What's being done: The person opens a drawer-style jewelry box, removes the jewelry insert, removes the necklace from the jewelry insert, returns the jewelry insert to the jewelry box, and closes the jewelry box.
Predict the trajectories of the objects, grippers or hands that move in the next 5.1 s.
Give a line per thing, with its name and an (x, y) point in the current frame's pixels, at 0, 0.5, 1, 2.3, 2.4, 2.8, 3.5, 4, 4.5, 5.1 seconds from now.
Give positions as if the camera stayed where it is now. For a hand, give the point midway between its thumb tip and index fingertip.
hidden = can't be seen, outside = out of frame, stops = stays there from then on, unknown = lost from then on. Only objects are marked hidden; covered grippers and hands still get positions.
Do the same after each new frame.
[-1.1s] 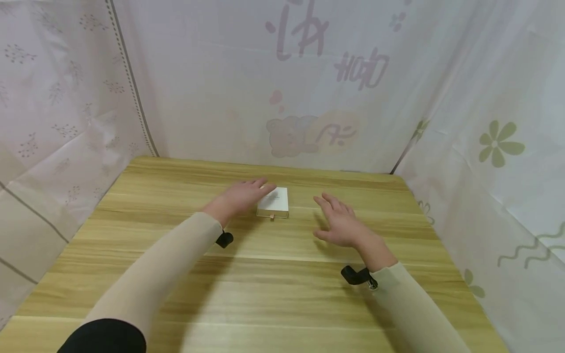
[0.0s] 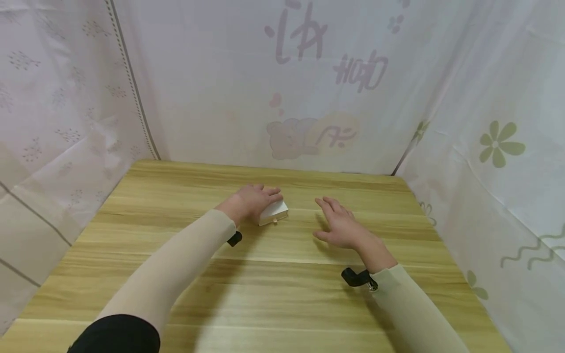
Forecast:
white drawer-style jewelry box: (273, 210) (269, 213) (264, 213) (256, 212) stops
left hand: (281, 209) (277, 213) (272, 213) (265, 212) stops
right hand: (324, 215) (324, 216) (322, 216) (303, 211) (300, 211) (292, 210) (284, 211) (277, 215) stops

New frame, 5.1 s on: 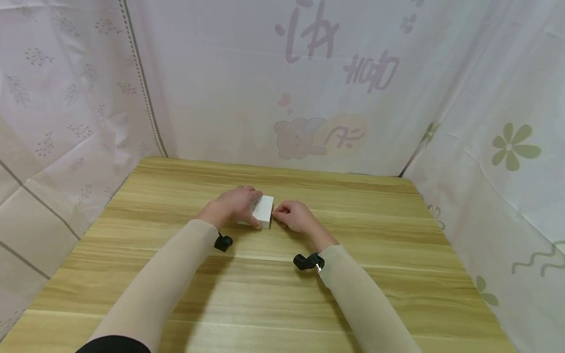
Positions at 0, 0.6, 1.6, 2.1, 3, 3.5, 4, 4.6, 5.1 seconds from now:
right hand: (284, 216) (284, 216) (287, 216) (288, 217) (290, 217) (291, 218) (292, 218) stops

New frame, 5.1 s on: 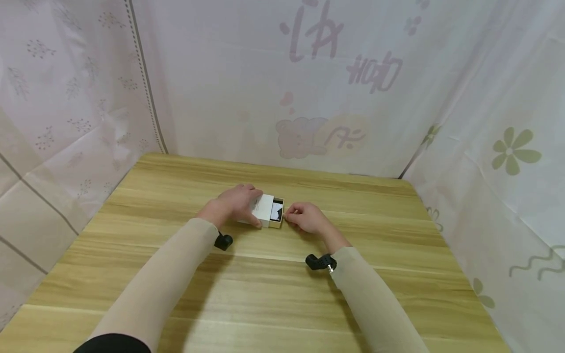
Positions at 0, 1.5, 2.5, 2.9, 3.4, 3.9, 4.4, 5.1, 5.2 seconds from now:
right hand: (295, 218) (300, 219) (305, 220) (307, 220) (308, 220) (309, 220) (309, 220) (306, 203) (303, 205)

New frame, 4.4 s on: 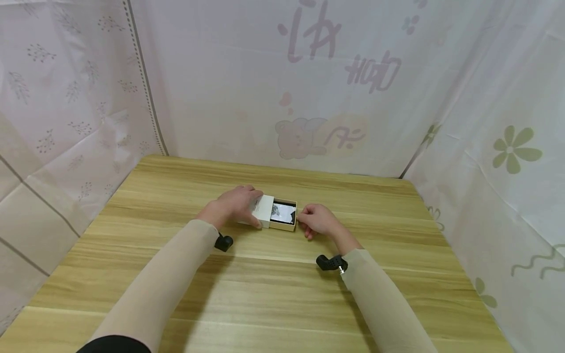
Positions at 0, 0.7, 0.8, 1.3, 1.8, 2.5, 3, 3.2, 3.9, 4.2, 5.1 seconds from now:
small plastic pouch with necklace: (282, 213) (282, 213) (282, 213) (282, 213) (281, 213) (282, 211) (284, 209) (285, 208) (290, 203) (288, 200) (284, 198)
left hand: (272, 210) (271, 211) (271, 211) (271, 210) (271, 210) (271, 210) (272, 210) (271, 211) (274, 205) (281, 192) (293, 190)
right hand: (309, 221) (306, 204) (303, 205) (299, 209) (298, 211) (298, 210) (301, 202) (301, 201) (304, 194) (302, 190) (298, 186)

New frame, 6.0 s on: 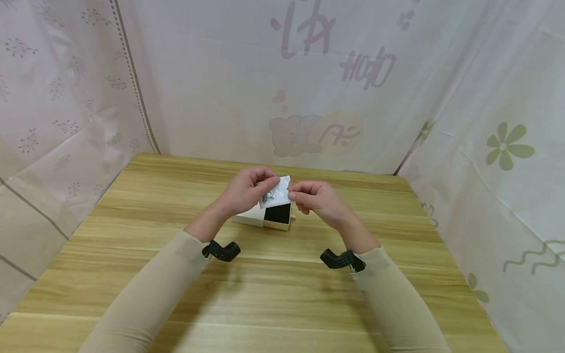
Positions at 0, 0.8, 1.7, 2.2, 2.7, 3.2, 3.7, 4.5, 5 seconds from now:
small plastic pouch with necklace: (276, 193) (283, 191) (283, 187) (285, 183) (288, 181) (285, 184) stops
right hand: (298, 196) (305, 186) (302, 190) (300, 189) (294, 192) (296, 188) (298, 189) stops

